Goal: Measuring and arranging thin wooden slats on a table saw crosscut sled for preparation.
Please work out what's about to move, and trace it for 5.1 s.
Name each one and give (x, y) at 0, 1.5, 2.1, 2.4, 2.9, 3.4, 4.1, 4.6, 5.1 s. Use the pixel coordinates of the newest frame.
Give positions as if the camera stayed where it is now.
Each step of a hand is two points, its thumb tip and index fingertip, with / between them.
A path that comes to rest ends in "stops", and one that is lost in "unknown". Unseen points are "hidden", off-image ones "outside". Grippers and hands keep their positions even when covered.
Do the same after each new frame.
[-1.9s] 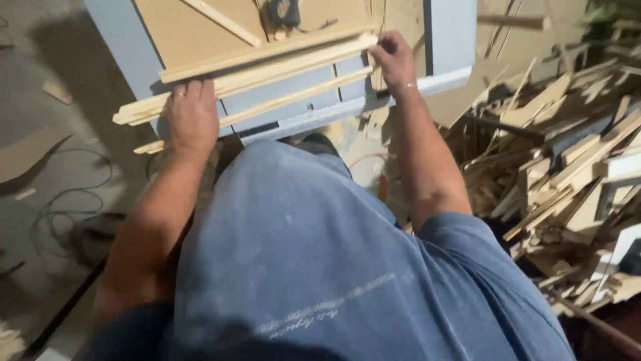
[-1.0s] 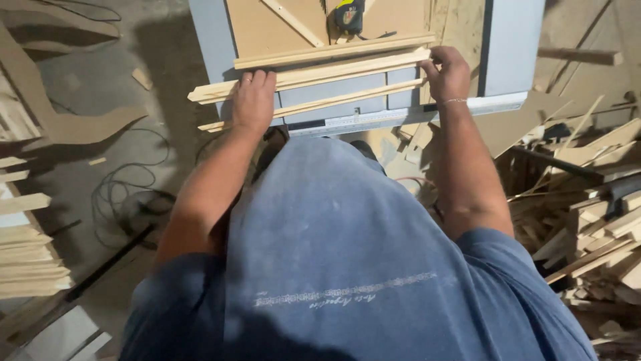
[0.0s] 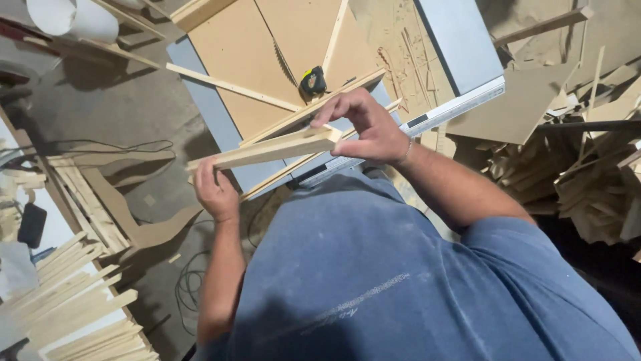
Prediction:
bundle of thin wooden slats: (262, 152) (295, 141) (315, 130) (300, 133) (298, 134) (241, 202) (137, 356) (95, 340) (111, 322)
left hand: (217, 169)/(215, 159) (271, 154)/(273, 158) (278, 149)/(279, 146) (269, 153)/(274, 148) (271, 152)/(274, 148) (211, 223)/(213, 220) outside outside (105, 358)/outside
right hand: (329, 151)/(336, 114) (393, 90)/(397, 77) (401, 85)/(410, 77) (384, 89)/(390, 86) (392, 86)/(394, 82) (331, 150)/(331, 148) (190, 332)/(205, 315) (161, 338)/(179, 329) (176, 334)/(192, 329)

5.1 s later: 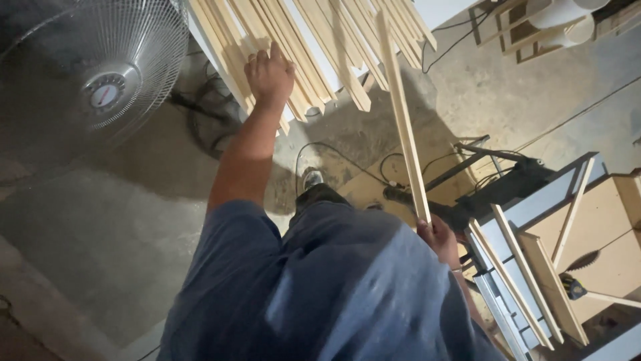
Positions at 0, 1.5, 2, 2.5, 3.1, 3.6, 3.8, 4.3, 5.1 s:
bundle of thin wooden slats: (403, 118) (329, 53) (335, 63) (333, 73) (317, 49) (329, 61) (322, 50) (325, 43) (336, 39)
left hand: (290, 62)/(273, 42) (287, 75)/(277, 65) (309, 88)/(296, 56) (320, 96)/(308, 63) (319, 81)/(302, 51) (318, 87)/(300, 51) (319, 86)/(300, 52) (326, 90)/(309, 57) (327, 89)/(306, 56)
right hand: (421, 219)/(420, 231) (362, 130)/(366, 139) (358, 127)/(360, 114) (353, 137)/(357, 118) (357, 126)/(362, 117) (357, 124)/(362, 116) (354, 121)/(359, 112) (358, 108)/(358, 95) (373, 93)/(372, 90)

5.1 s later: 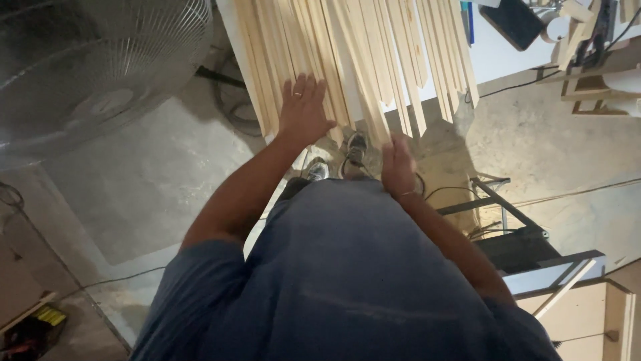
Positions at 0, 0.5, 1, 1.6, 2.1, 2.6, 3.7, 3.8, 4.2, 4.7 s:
bundle of thin wooden slats: (363, 70) (347, 67) (342, 64) (339, 62) (339, 65) (343, 65) (347, 65) (346, 67) (346, 66) (326, 75)
small group of pale wooden slats: (298, 58) (298, 58) (298, 58) (298, 58) (296, 71) (312, 71) stops
left hand: (335, 125)/(323, 82) (338, 122)/(324, 79) (338, 119)/(323, 75) (327, 120)/(317, 80) (299, 90)/(293, 64) (330, 85)/(312, 52) (317, 62)/(282, 35) (317, 62)/(283, 35) (318, 63)/(284, 37) (267, 84)/(233, 68)
right hand: (383, 142)/(385, 136) (366, 132)/(372, 118) (359, 123)/(369, 109) (358, 118)/(362, 110) (360, 119)/(364, 115) (361, 117)/(362, 111) (367, 117)/(371, 122) (366, 117)/(370, 122) (367, 113)/(369, 100) (346, 120)/(348, 119)

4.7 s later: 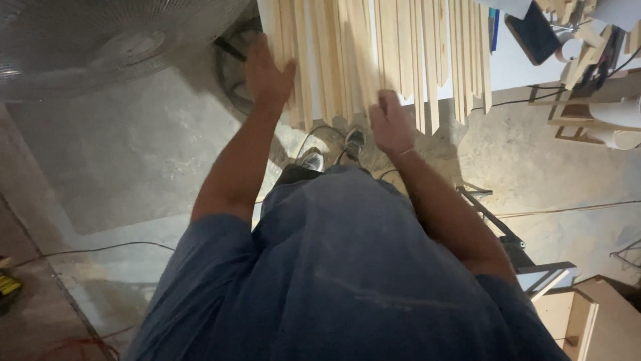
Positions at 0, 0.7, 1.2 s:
bundle of thin wooden slats: (362, 55) (303, 67) (294, 66)
left hand: (292, 58)/(261, 36) (292, 71)/(269, 46) (291, 72)/(286, 62)
right hand: (375, 104)/(376, 104) (311, 138)/(319, 110) (296, 129)/(310, 110)

